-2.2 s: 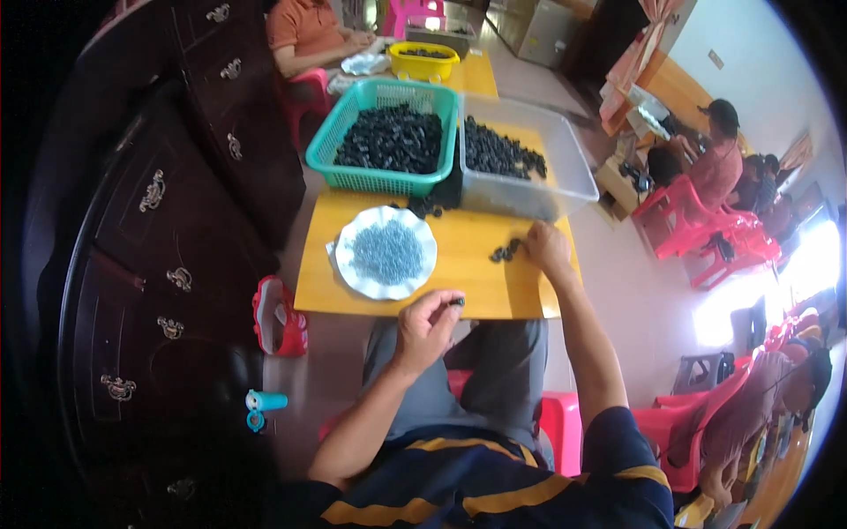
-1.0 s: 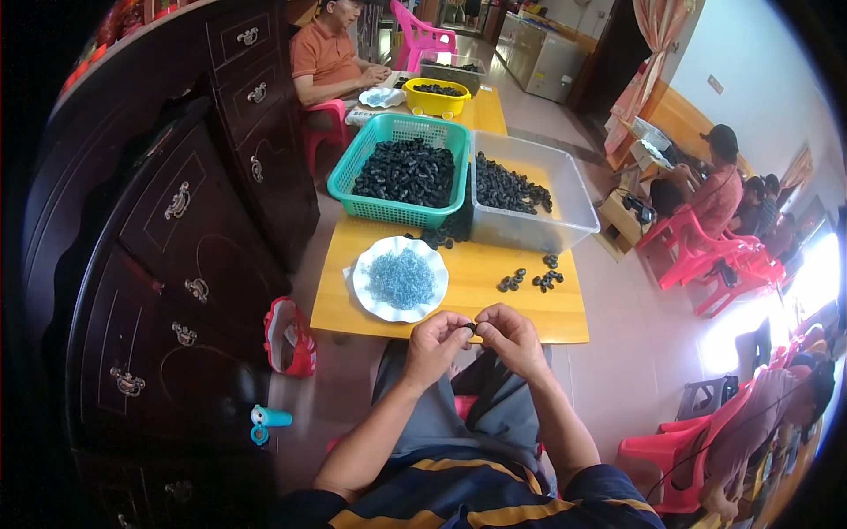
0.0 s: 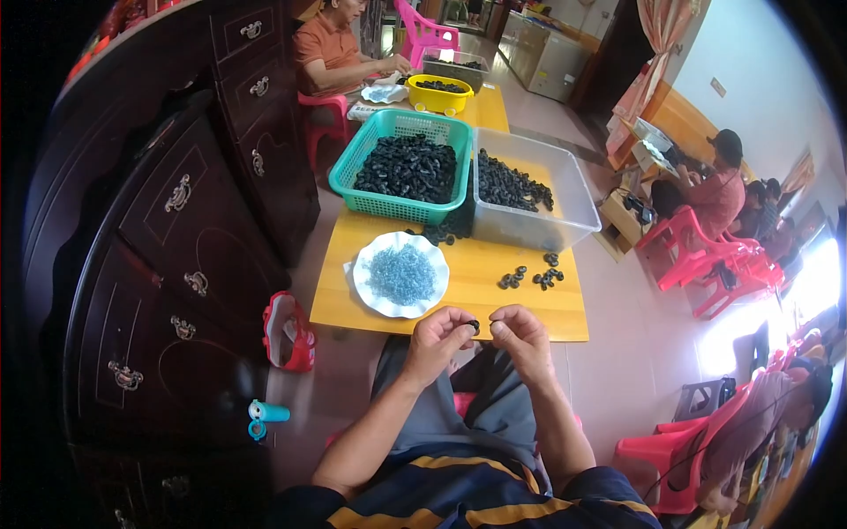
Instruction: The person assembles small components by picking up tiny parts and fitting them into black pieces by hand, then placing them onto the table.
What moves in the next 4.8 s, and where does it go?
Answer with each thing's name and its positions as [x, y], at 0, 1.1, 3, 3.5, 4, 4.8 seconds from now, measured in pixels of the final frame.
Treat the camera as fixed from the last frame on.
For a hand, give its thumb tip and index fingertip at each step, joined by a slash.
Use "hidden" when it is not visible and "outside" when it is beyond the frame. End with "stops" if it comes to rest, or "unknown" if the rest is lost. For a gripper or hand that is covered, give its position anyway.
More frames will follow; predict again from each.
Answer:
left hand: [470, 328]/[472, 320] [476, 337]/[479, 330] stops
right hand: [496, 326]/[494, 320] [489, 334]/[488, 332] [484, 343]/[474, 344] [483, 331]/[477, 336] [481, 333]/[471, 330] [484, 327]/[470, 326]

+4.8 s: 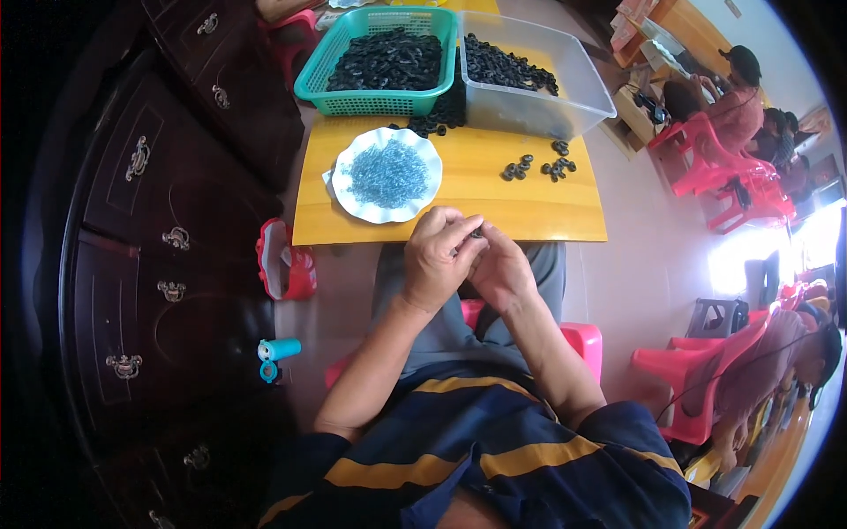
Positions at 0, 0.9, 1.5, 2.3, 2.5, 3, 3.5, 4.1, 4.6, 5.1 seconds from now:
black oval plastic shell: [476, 233] [480, 228] [497, 237] [507, 235] [513, 233] [512, 235] [510, 239] [508, 239] [503, 245] [495, 252]
left hand: [479, 243]/[476, 222] [459, 222]/[457, 211] [467, 236]/[468, 231] [486, 239]/[490, 225] [496, 243]/[502, 225] [495, 229]/[495, 219] [500, 242]/[502, 227] [488, 238]/[489, 232] [490, 242]/[490, 235] [485, 253]/[487, 249]
right hand: [487, 225]/[471, 225] [493, 227]/[480, 224] [506, 241]/[499, 231] [517, 240]/[508, 232] [522, 237]/[512, 229] [522, 240]/[514, 231] [519, 243]/[511, 235] [516, 243]/[507, 235] [509, 251]/[502, 246] [501, 255]/[498, 254]

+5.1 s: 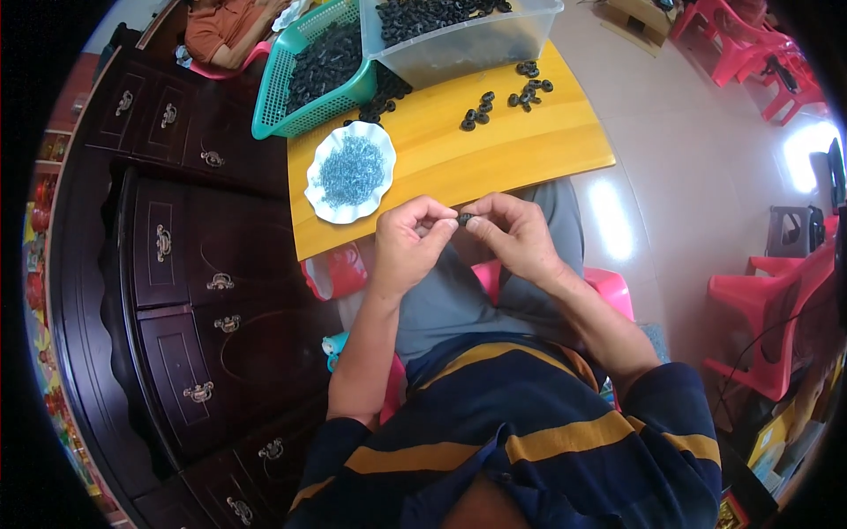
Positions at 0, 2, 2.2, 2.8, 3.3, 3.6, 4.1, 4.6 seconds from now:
left hand: [452, 223]/[453, 218] [463, 235]/[461, 217] [447, 234]/[440, 220] [438, 223]/[428, 202] [449, 234]/[444, 223] [449, 236]/[445, 226] [450, 237]/[444, 231] [432, 221]/[425, 202]
right hand: [471, 221]/[469, 219] [471, 223]/[465, 230] [452, 221]/[454, 230] [350, 83]/[350, 80] [494, 102]/[493, 95] [502, 73]/[510, 72] [492, 73]/[503, 72] [437, 198]/[439, 193]

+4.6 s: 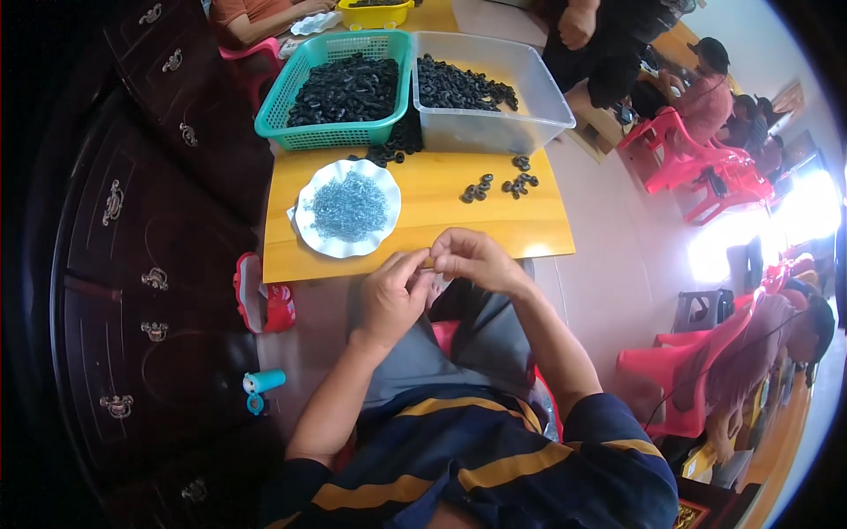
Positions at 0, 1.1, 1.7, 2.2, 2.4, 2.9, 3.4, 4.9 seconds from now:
black oval plastic shell: [467, 198] [467, 198] [461, 213] [432, 254] [432, 255] [436, 256] [432, 264] [429, 263]
left hand: [429, 274]/[429, 255] [431, 274]/[429, 268] [424, 269]/[423, 267] [415, 260]/[415, 256] [417, 261]/[416, 258] [423, 265]/[420, 263] stops
right hand: [441, 254]/[439, 250] [471, 210]/[473, 203] [463, 220]/[464, 213] [441, 255]/[432, 251] [438, 258]/[429, 251] [446, 254]/[436, 251] [440, 262]/[432, 259] [521, 201]/[527, 204]

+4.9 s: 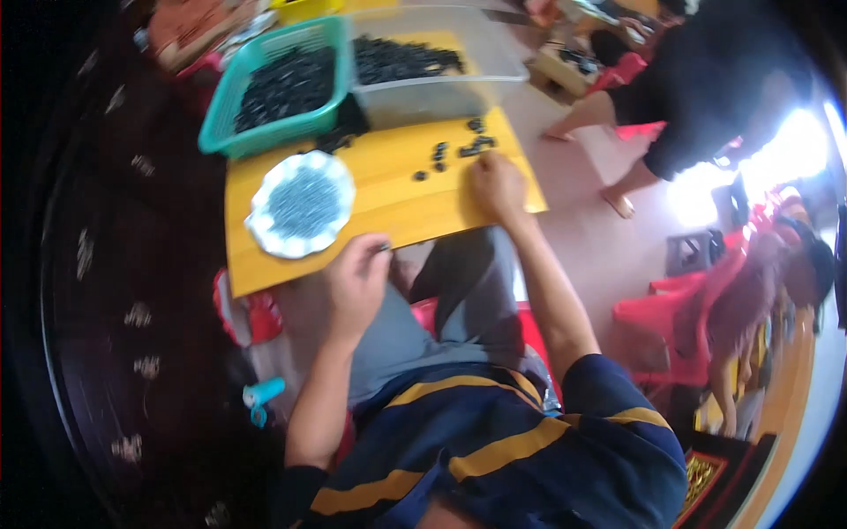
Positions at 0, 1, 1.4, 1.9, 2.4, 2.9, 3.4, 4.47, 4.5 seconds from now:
black oval plastic shell: [384, 247] [391, 248] [400, 253] [406, 254] [405, 258] [410, 261] [400, 259] stops
left hand: [384, 254]/[384, 241] [387, 256]/[387, 240] [396, 263]/[395, 245] [399, 264]/[399, 251] [398, 265]/[398, 257] [403, 266]/[404, 259] [402, 271]/[393, 241] [406, 270]/[394, 260] [407, 270]/[394, 261]
right hand: [478, 165]/[484, 167] [418, 249]/[418, 244] [420, 249]/[416, 241] [419, 255]/[418, 251] [416, 260]/[415, 255] [418, 263]/[417, 260] [413, 256]/[408, 259] [418, 248]/[401, 256] [418, 248]/[401, 255]

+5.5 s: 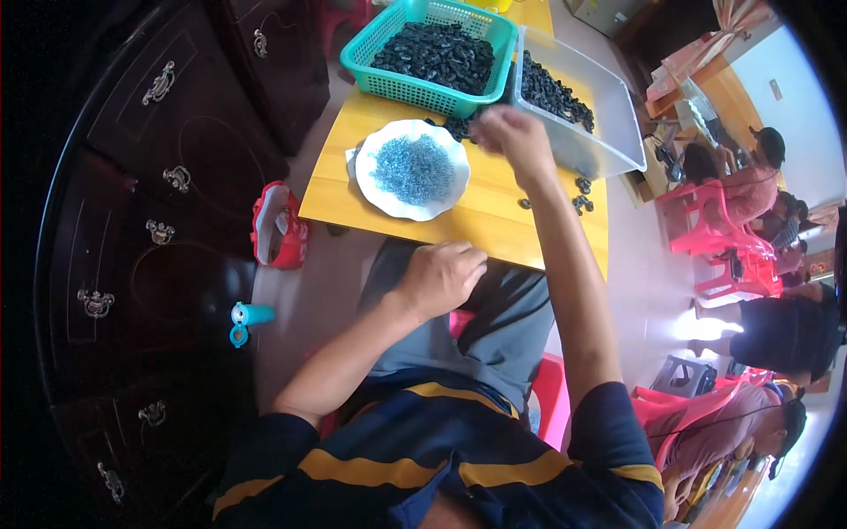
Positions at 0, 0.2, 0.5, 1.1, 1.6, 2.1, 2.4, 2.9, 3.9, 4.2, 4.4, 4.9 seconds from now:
black oval plastic shell: hidden hidden hidden hidden hidden hidden hidden hidden hidden [536, 240] [498, 250] [471, 250]
left hand: [479, 268]/[473, 265] [475, 268]/[473, 261] [480, 271]/[474, 266] [482, 267]/[474, 265] [477, 266]/[471, 261] [458, 228]/[455, 204] [466, 235]/[464, 230] [471, 248]/[471, 245] [471, 250]/[469, 246] [474, 253]/[473, 249] [473, 256]/[474, 250] [457, 247]/[458, 242]
right hand: [479, 118]/[476, 116] [476, 92]/[484, 79] [453, 190]/[454, 180] [443, 196]/[449, 191] [455, 174]/[457, 175] [478, 200]/[471, 202] [478, 231]/[472, 233] [575, 211]/[578, 207] [566, 217]/[569, 214] [543, 237]/[537, 234] [507, 249]/[498, 237] [485, 243]/[472, 247]

